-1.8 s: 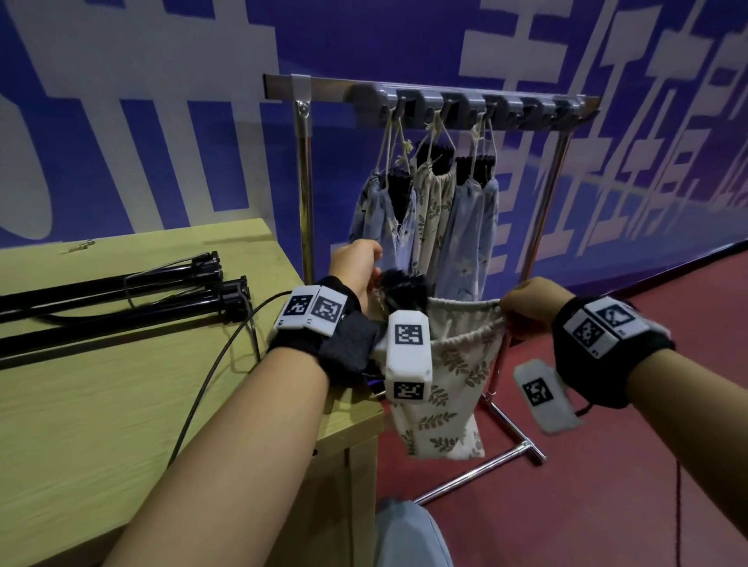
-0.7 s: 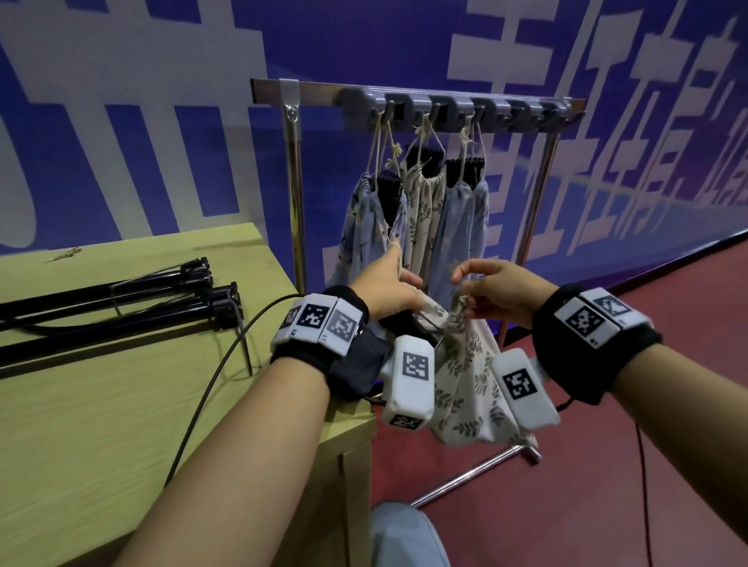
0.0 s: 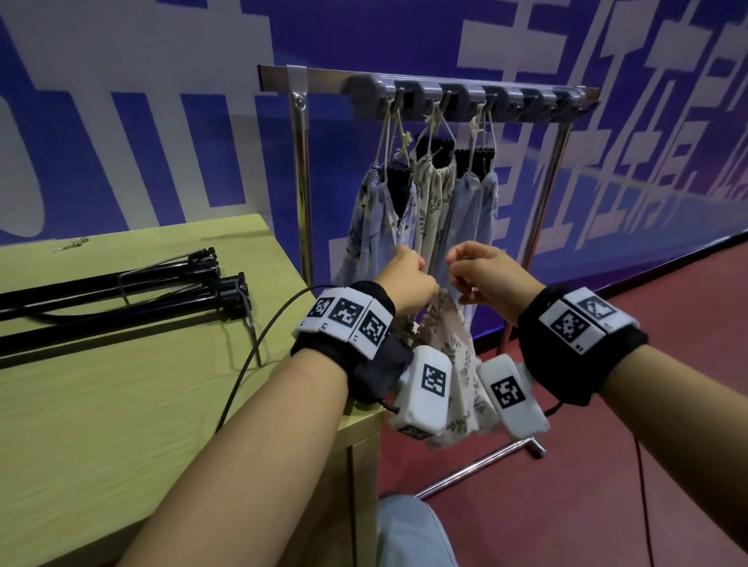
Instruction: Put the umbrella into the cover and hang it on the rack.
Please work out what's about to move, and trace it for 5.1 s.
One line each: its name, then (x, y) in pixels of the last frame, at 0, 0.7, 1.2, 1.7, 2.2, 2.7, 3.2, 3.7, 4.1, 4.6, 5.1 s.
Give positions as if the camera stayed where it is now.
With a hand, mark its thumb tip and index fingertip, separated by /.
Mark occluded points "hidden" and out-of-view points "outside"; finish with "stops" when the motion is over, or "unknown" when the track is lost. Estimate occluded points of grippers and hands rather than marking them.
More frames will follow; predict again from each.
leaf-print drawstring bag with black item inside: (458, 368) (439, 395) (437, 367) (449, 389) (439, 388) (429, 378) (438, 386) (452, 422) (461, 393) (445, 393) (448, 364)
left hand: (428, 281)/(421, 266) (381, 260)/(393, 260) (399, 235)/(377, 221) (424, 312)/(372, 248) (399, 272)/(379, 272) (410, 257)/(392, 242) (380, 253)/(361, 249) (383, 263)/(374, 262) (390, 250)/(389, 248) (392, 239)/(380, 232) (377, 232)/(393, 236)
right hand: (451, 274)/(446, 265) (456, 289)/(459, 300) (466, 285)/(459, 283) (465, 279)/(444, 283) (458, 289)/(441, 303) (442, 259)/(436, 275) (427, 255)/(427, 264) (417, 240)/(413, 248) (446, 218)/(439, 229) (418, 237)/(445, 259) (417, 263)/(424, 266)

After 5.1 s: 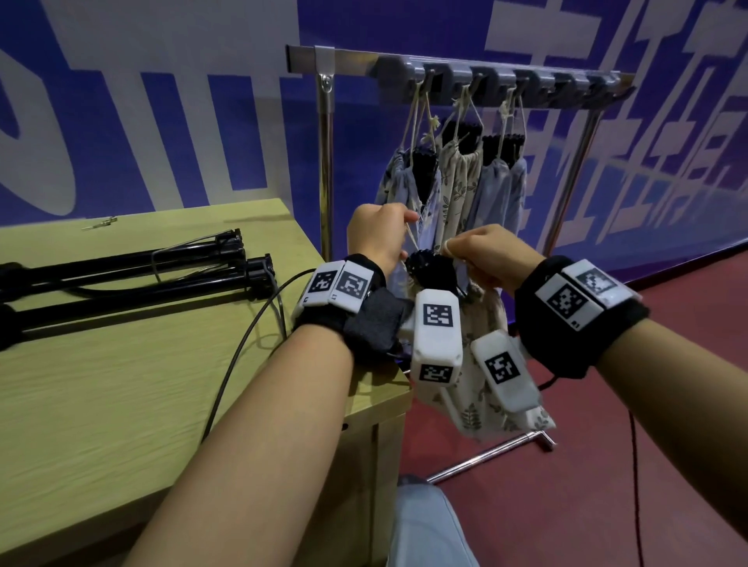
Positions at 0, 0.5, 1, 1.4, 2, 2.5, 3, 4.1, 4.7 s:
leaf-print drawstring bag with black item inside: (470, 351) (453, 370) (537, 313) (547, 318) (549, 298) (526, 317) (557, 292) (563, 215) (545, 203)
left hand: (403, 217)/(419, 221) (433, 233)/(437, 222) (537, 207)/(529, 198) (568, 181)/(564, 180) (565, 208)/(545, 161) (561, 214)/(550, 188) (582, 180)/(561, 169) (565, 76)/(589, 75) (564, 85)/(574, 91)
right hand: (442, 249)/(449, 252) (464, 228)/(477, 260) (536, 182)/(541, 180) (574, 154)/(574, 180) (618, 162)/(620, 171) (596, 173)/(610, 175) (576, 155)/(574, 154) (568, 96)/(557, 109) (566, 146)/(558, 139)

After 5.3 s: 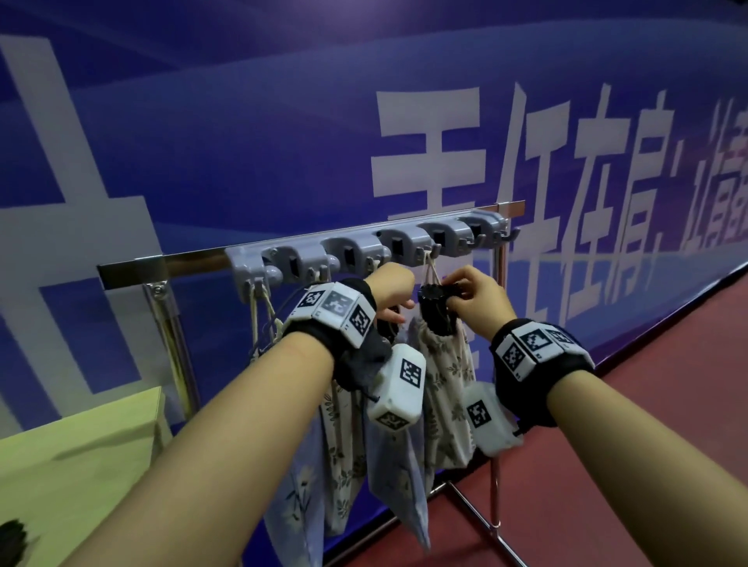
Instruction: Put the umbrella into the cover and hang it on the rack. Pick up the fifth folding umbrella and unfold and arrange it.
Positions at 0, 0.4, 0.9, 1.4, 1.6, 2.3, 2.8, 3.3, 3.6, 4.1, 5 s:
leaf-print drawstring bag with black item inside: (446, 386) (441, 387) (427, 389) (427, 389) (427, 389) (427, 389) hidden hidden hidden hidden hidden
left hand: (403, 289)/(408, 283) (379, 293)/(410, 276) (308, 287)/(344, 272) (116, 323)/(145, 314) (5, 355)/(61, 334) outside outside outside unknown
right hand: (453, 300)/(444, 287) (465, 294)/(452, 277) (409, 294)/(386, 291) (243, 328)/(220, 320) (168, 364)/(146, 353) outside outside outside outside outside (28, 496)/(37, 498)

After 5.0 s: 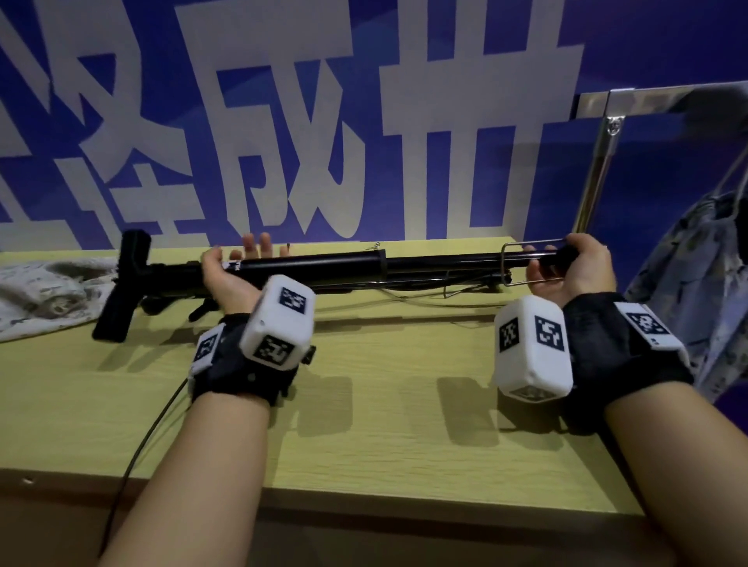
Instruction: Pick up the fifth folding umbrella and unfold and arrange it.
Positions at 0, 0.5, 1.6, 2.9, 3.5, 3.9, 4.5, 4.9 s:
black T-handle pump with hose: (339, 269) (354, 288) (358, 285) (362, 289) (379, 289) (414, 271) (390, 259) (397, 261)
left hand: (225, 242)/(239, 252) (227, 264)/(224, 278) (251, 264)/(251, 276) (285, 265)/(294, 279) (330, 255)/(328, 268) (356, 250)/(370, 274) (325, 240)/(329, 241) (333, 238)/(345, 242)
right hand: (557, 239)/(554, 245) (569, 244)/(587, 266) (506, 260)/(511, 266) (474, 265)/(485, 271) (463, 265)/(477, 274) (502, 251)/(537, 265) (517, 251)/(575, 246) (427, 287)/(423, 263)

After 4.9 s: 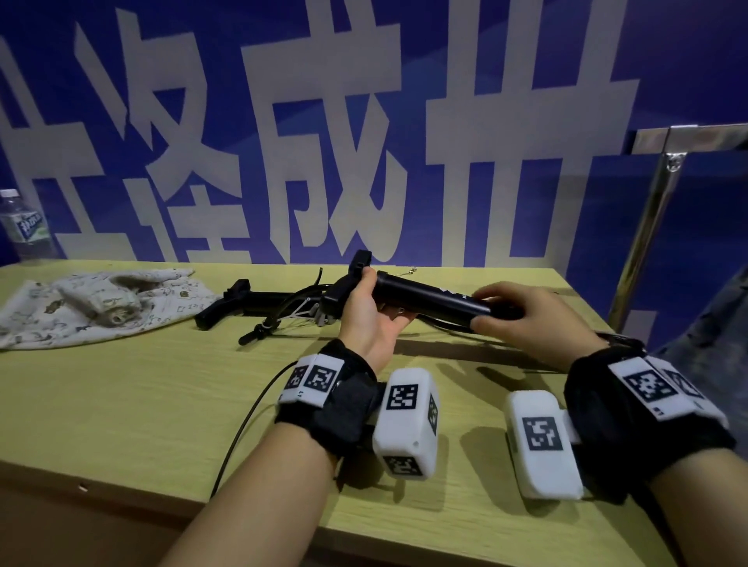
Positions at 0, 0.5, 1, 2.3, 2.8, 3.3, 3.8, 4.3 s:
black T-handle pump with hose: (462, 309) (507, 302) (499, 314) (502, 358) (539, 270) (560, 187) (570, 233) (561, 242)
left hand: (377, 266)/(387, 270) (360, 278)/(372, 273) (357, 258)/(374, 259) (337, 292)/(341, 306) (338, 305)/(356, 320) (451, 334)/(459, 335) (431, 276)/(434, 279) (360, 228)/(381, 226)
right hand: (471, 322)/(467, 296) (499, 315)/(496, 278) (501, 332)/(487, 287) (507, 366)/(484, 334) (549, 278)/(515, 252) (576, 196)/(544, 168) (562, 251)/(548, 229) (557, 261)/(540, 227)

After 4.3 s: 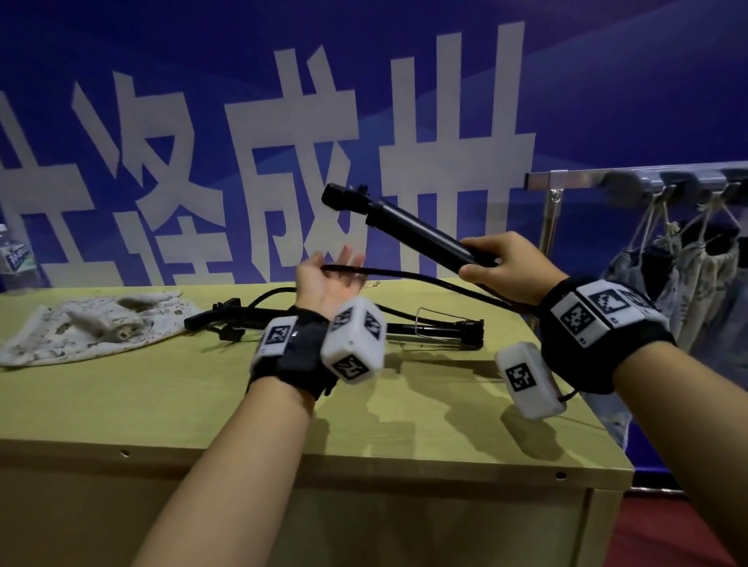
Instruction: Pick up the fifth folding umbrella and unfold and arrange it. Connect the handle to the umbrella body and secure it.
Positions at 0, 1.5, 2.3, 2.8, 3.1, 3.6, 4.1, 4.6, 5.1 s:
black T-handle pump with hose: (462, 257) (422, 306) (440, 365) (421, 372) (408, 374) (409, 373) (404, 374) (408, 375) (468, 379)
left hand: (328, 252)/(343, 250) (271, 300)/(268, 305) (256, 236)/(264, 242) (271, 299)/(275, 302) (260, 294)/(264, 300) (261, 310)/(265, 315) (266, 322)/(269, 322) (295, 341)/(294, 325) (320, 316)/(325, 310)
right hand: (456, 270)/(449, 248) (416, 313)/(413, 305) (432, 355)/(416, 342) (372, 348)/(339, 334) (357, 361)/(325, 337) (351, 349)/(321, 341) (328, 356)/(341, 354) (338, 359)/(339, 354) (369, 278)/(358, 279)

